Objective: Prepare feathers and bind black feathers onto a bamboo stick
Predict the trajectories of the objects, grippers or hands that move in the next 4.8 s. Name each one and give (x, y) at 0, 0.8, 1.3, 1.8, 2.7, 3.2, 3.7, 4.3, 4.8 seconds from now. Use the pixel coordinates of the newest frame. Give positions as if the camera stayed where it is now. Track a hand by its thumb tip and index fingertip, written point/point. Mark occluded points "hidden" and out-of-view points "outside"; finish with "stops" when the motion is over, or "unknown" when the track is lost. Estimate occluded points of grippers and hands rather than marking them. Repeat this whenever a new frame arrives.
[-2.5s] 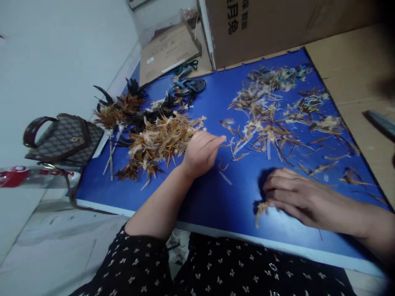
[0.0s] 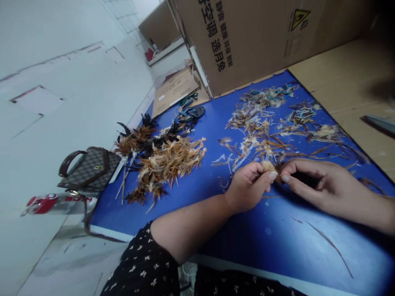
small bunch of brown feathers: (274, 173) (277, 173) (280, 170) (281, 168) (280, 168) (279, 168) (280, 171) (281, 170) (282, 178)
left hand: (284, 172)/(268, 179) (282, 174)/(269, 179) (288, 178)/(270, 180) (279, 175)/(269, 161) (280, 174)/(261, 162) (273, 165)/(265, 169) (287, 174)/(272, 176) (283, 172)/(269, 176) (265, 160)/(257, 167)
right hand: (277, 181)/(281, 184) (282, 178)/(282, 182) (285, 174)/(286, 179) (286, 173)/(286, 176) (284, 172)/(285, 177) (282, 173)/(283, 177) (280, 178)/(281, 179) (282, 173)/(284, 174) (299, 152)/(303, 153)

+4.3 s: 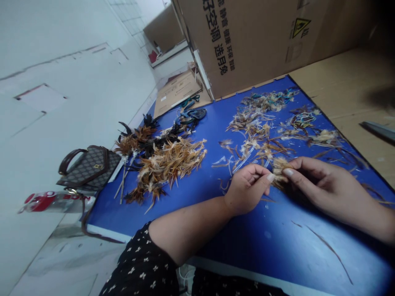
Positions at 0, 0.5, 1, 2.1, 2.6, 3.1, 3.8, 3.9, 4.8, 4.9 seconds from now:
small bunch of brown feathers: (281, 173) (282, 181) (284, 177) (282, 178) (279, 177) (281, 184) (280, 178) stops
left hand: (283, 175)/(269, 179) (266, 163)/(257, 170) (277, 172)/(263, 173) (278, 170)/(265, 171) (279, 170)/(270, 171) (267, 162)/(258, 166) (276, 169)/(271, 164) (277, 171)/(272, 166) (274, 168)/(265, 170) (276, 169)/(266, 168)
right hand: (282, 176)/(284, 177) (299, 156)/(303, 157) (285, 168)/(286, 168) (283, 171)/(284, 173) (276, 181)/(276, 180) (299, 153)/(305, 154) (278, 179)/(276, 181) (277, 179)/(275, 181) (282, 171)/(286, 181) (280, 173)/(284, 182)

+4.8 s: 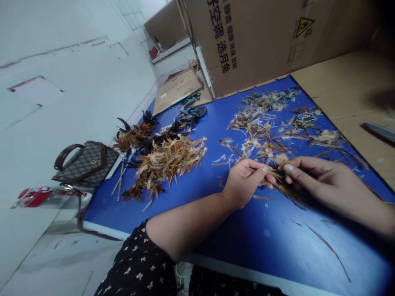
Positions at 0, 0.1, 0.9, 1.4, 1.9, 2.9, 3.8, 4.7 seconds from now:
right hand: (283, 170)/(286, 180) (282, 172)/(284, 181) (295, 159)/(295, 168) (279, 176)/(281, 186) (280, 177)/(283, 187) (280, 175)/(285, 186) (283, 171)/(285, 180) (284, 172)/(273, 156)

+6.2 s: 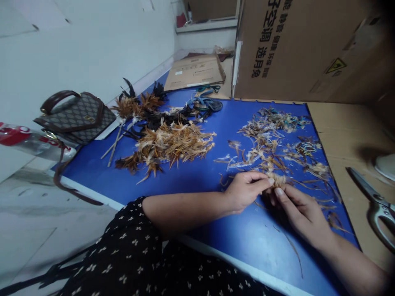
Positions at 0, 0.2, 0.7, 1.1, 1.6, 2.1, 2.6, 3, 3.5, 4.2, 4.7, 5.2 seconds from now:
small bunch of brown feathers: (275, 186) (274, 191) (269, 191) (269, 193) (271, 197) (272, 198) (273, 197) (271, 196) (274, 195) (275, 197) stops
left hand: (282, 181)/(274, 189) (286, 185)/(277, 193) (281, 183)/(273, 188) (282, 185)/(272, 190) (286, 193)/(274, 195) (287, 195)/(277, 194) (288, 201)/(276, 197) (283, 189)/(278, 191) (286, 193)/(276, 193) (288, 198)/(276, 197) (287, 200)/(276, 199) (286, 202)/(278, 197)
right hand: (275, 192)/(273, 204) (275, 193)/(270, 204) (282, 191)/(279, 185) (279, 192)/(274, 179) (281, 196)/(275, 180) (282, 195)/(274, 182) (282, 190)/(283, 190) (282, 189)/(280, 187) (284, 189)/(283, 184) (287, 193)/(279, 185) (288, 193)/(278, 186) (295, 195)/(280, 190)

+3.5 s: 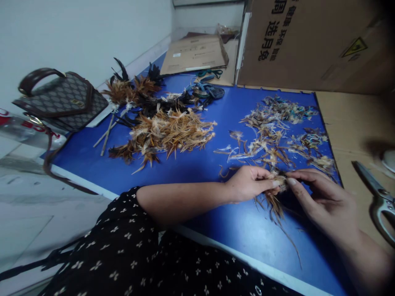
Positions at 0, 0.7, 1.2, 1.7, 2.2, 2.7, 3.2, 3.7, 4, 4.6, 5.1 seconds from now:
small bunch of brown feathers: (276, 188) (278, 191) (278, 192) (278, 191) (278, 195) (278, 194) (275, 192) (273, 190) (274, 192) (276, 196) (277, 197)
left hand: (290, 186)/(278, 186) (293, 192)/(278, 190) (291, 194)/(279, 192) (290, 195)/(281, 191) (285, 194)/(282, 192) (285, 195)/(283, 191) (290, 193)/(282, 189) (289, 182)/(279, 180) (291, 191)/(282, 183) (285, 187)/(280, 185) (291, 189)/(280, 186)
right hand: (289, 182)/(287, 177) (291, 186)/(284, 178) (292, 186)/(283, 180) (299, 188)/(284, 183) (293, 186)/(283, 183) (289, 185)/(290, 187) (298, 184)/(298, 186) (286, 196)/(294, 203) (283, 193)/(288, 199) (282, 190)/(282, 192) (283, 190)/(283, 191)

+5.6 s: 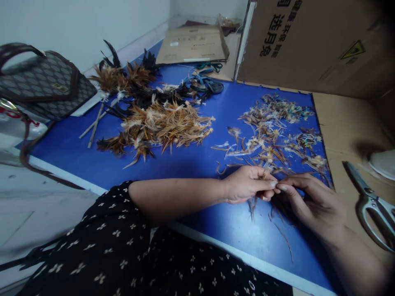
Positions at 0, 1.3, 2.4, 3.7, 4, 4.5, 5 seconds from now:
small bunch of brown feathers: (276, 194) (277, 188) (273, 191) (272, 185) (273, 187) (269, 183) (273, 184)
left hand: (290, 186)/(275, 184) (285, 181)/(276, 180) (273, 189)/(281, 197) (283, 183)/(278, 197) (282, 188)/(278, 194) (285, 171)/(279, 175) (286, 175)/(279, 179)

